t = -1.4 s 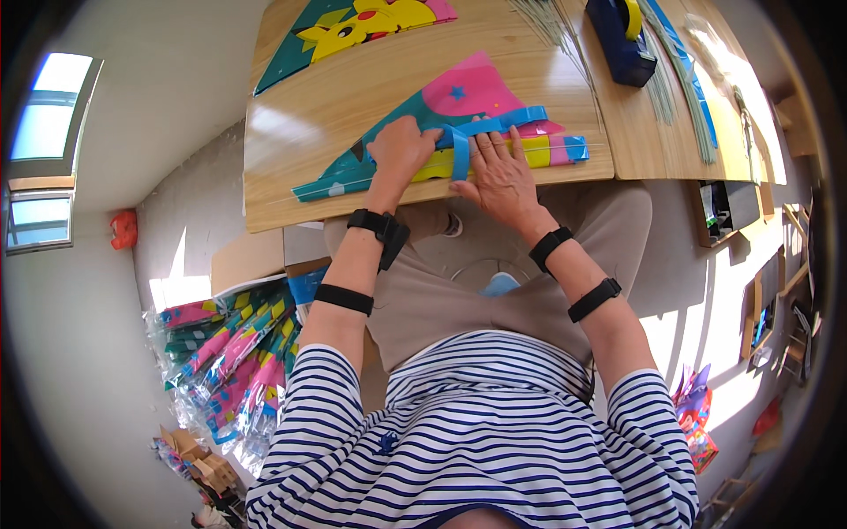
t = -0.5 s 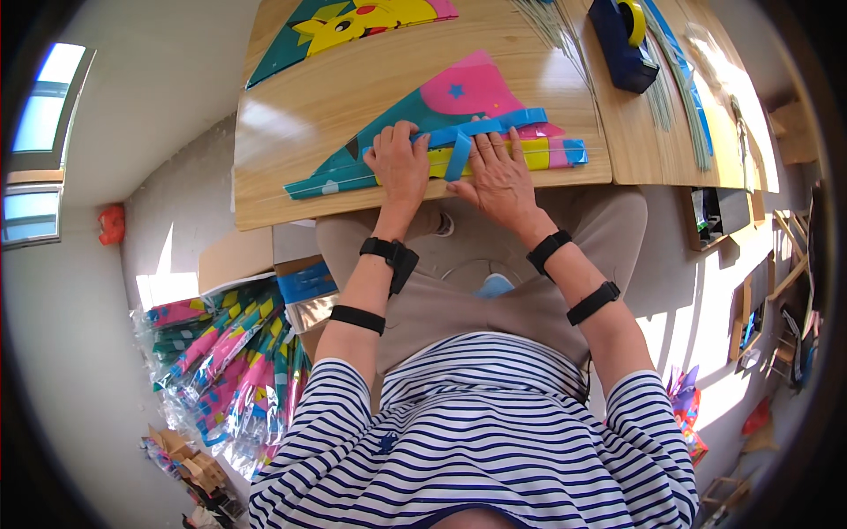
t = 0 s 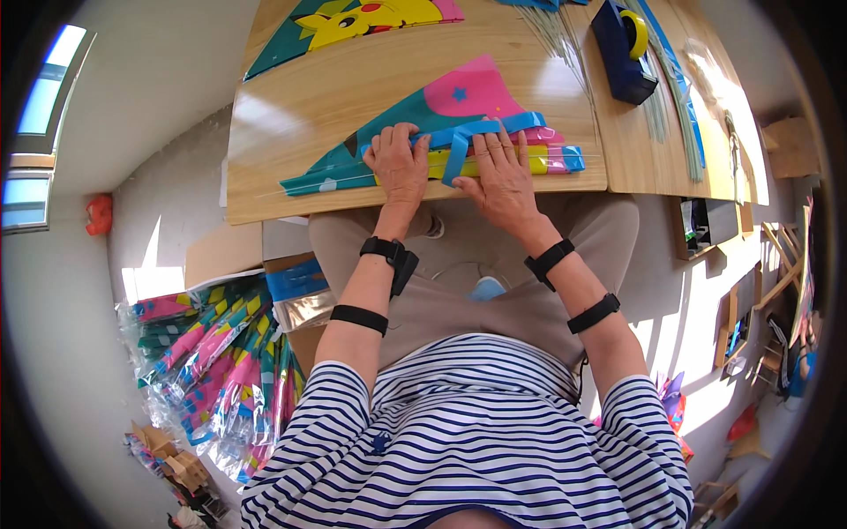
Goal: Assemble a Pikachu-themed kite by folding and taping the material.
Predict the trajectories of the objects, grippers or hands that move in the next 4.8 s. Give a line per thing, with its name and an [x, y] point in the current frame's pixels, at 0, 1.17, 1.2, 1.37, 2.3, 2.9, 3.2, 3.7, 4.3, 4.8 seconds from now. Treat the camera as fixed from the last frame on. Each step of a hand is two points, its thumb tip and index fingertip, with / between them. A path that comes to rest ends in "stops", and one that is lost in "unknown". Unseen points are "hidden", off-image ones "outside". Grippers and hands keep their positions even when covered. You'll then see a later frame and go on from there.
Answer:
left hand: [429, 139]/[417, 133] [429, 141]/[417, 135] [428, 141]/[417, 135] [423, 144]/[416, 137] [388, 180]/[383, 161] [381, 172]/[380, 162] [377, 152]/[373, 153] [380, 143]/[375, 141] [409, 160]/[403, 129] [437, 184]/[428, 134]
right hand: [457, 178]/[481, 133] [467, 191]/[486, 136] [467, 190]/[485, 135] [466, 188]/[483, 134] [468, 185]/[484, 136] [490, 163]/[485, 136] [484, 149]/[486, 136] [478, 124]/[485, 121] [477, 126]/[484, 118] [478, 133]/[488, 103]

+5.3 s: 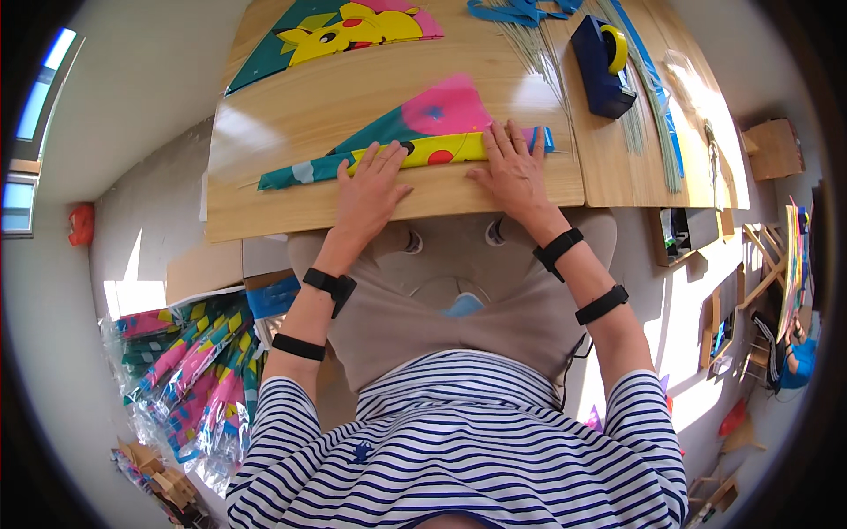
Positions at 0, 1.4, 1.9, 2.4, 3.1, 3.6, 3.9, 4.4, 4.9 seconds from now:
teal, pink and yellow Pikachu kite: [416, 145] [393, 136] [392, 153] [391, 153] [401, 157] [400, 156] [403, 157] [405, 156] [392, 153]
left hand: [407, 190]/[403, 150] [267, 163]/[256, 168] [435, 203]/[428, 161] [444, 201]/[434, 158] [437, 199]/[431, 160] [441, 190]/[435, 166] stops
right hand: [475, 168]/[489, 129] [467, 117]/[485, 104] [463, 158]/[491, 142] [462, 127]/[469, 115] [472, 182]/[469, 171] [466, 183]/[465, 163] [433, 204]/[444, 148] [465, 176]/[487, 139] [459, 157]/[456, 144]

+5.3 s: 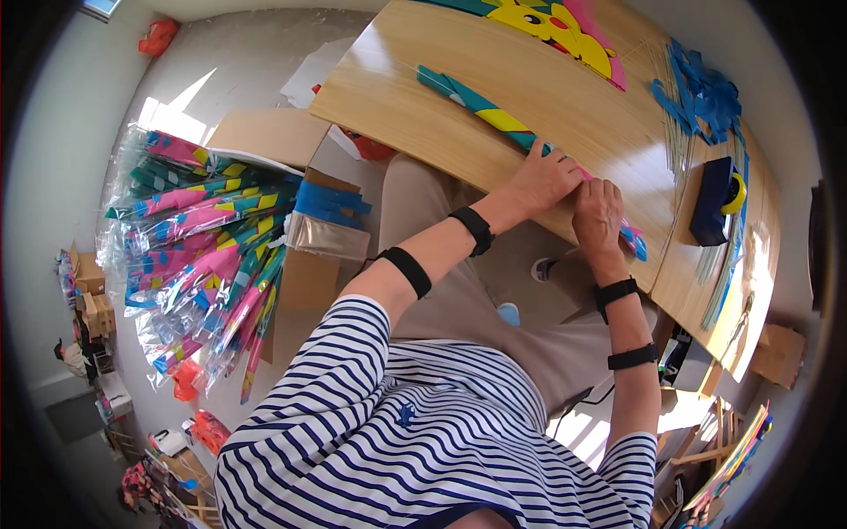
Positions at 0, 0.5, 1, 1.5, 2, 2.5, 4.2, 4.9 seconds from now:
teal, pink and yellow Pikachu kite: [536, 145] [519, 154] [561, 150] [556, 149] [564, 141] [594, 60] [631, 175] [624, 324]
clear plastic sleeve: hidden hidden hidden [304, 229] [264, 199] [497, 120] [547, 133] [561, 130]
left hand: [564, 182]/[572, 178] [565, 190]/[566, 190] [298, 229]/[285, 226] [300, 232]/[293, 228] [251, 196]/[254, 197] [524, 83]/[538, 86] [558, 95]/[559, 84] [575, 194]/[582, 184]
right hand: [581, 195]/[583, 192] [574, 208]/[570, 206] [591, 218]/[589, 221] [589, 219]/[589, 221] [597, 217]/[596, 220] [614, 148]/[590, 121] [633, 214]/[628, 210] [630, 404]/[633, 397]

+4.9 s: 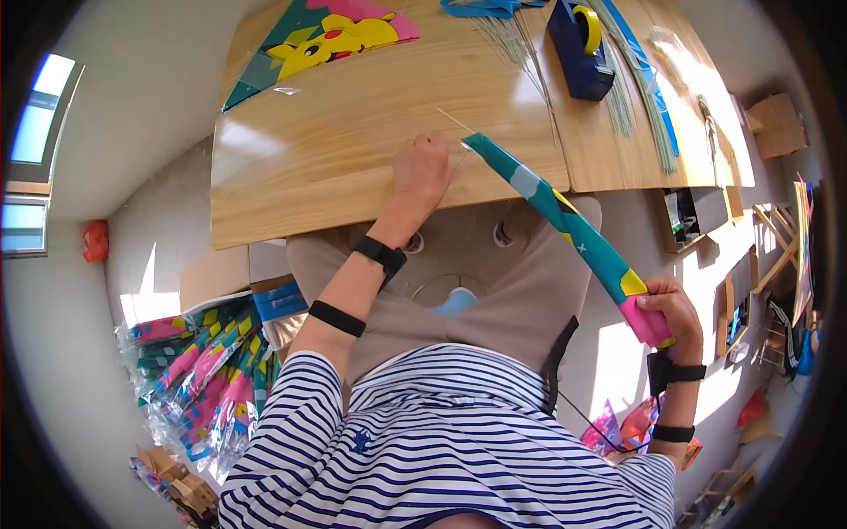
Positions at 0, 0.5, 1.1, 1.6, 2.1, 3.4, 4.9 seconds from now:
teal, pink and yellow Pikachu kite: [580, 231] [575, 260] [560, 256] [549, 256] [539, 259] [511, 255] [496, 258]
clear plastic sleeve: [384, 122] [382, 121] [378, 123] [366, 134] [361, 137] [340, 151] [320, 165]
left hand: [439, 160]/[436, 148] [423, 155]/[423, 148] [425, 168]/[427, 160] [426, 171]/[432, 163] [425, 183]/[430, 176] [411, 181]/[408, 181] [348, 172]/[374, 164]
right hand: [639, 303]/[641, 292] [640, 321]/[639, 314] [628, 313]/[629, 303] [617, 311]/[618, 306] [605, 314]/[602, 312] [586, 310]/[582, 308] [578, 306]/[572, 296]

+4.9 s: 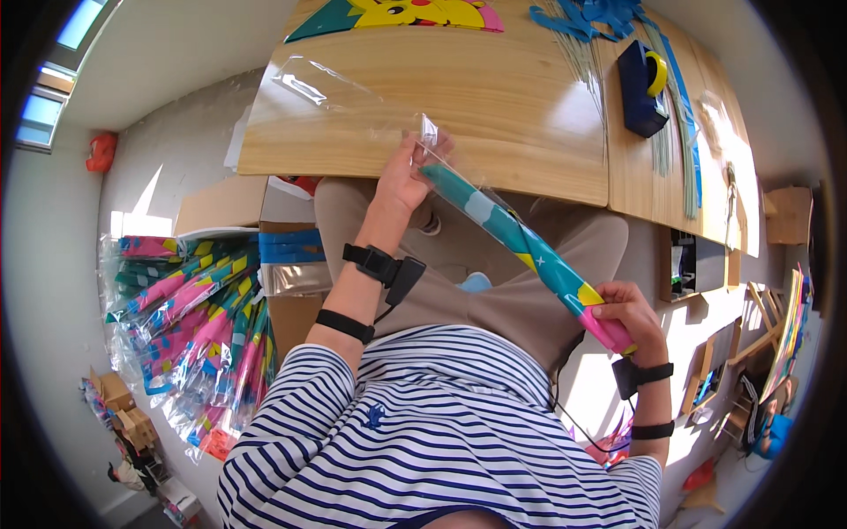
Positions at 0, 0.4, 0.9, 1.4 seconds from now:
clear plastic sleeve: [377, 116] [378, 123] [391, 127] [394, 122]
left hand: [404, 131]/[430, 132] [406, 139]/[426, 145] [457, 164]/[460, 162] [479, 170]/[488, 175]
right hand: [593, 312]/[588, 303] [591, 311]/[586, 299] [586, 305]/[581, 295] [580, 297]/[577, 288]

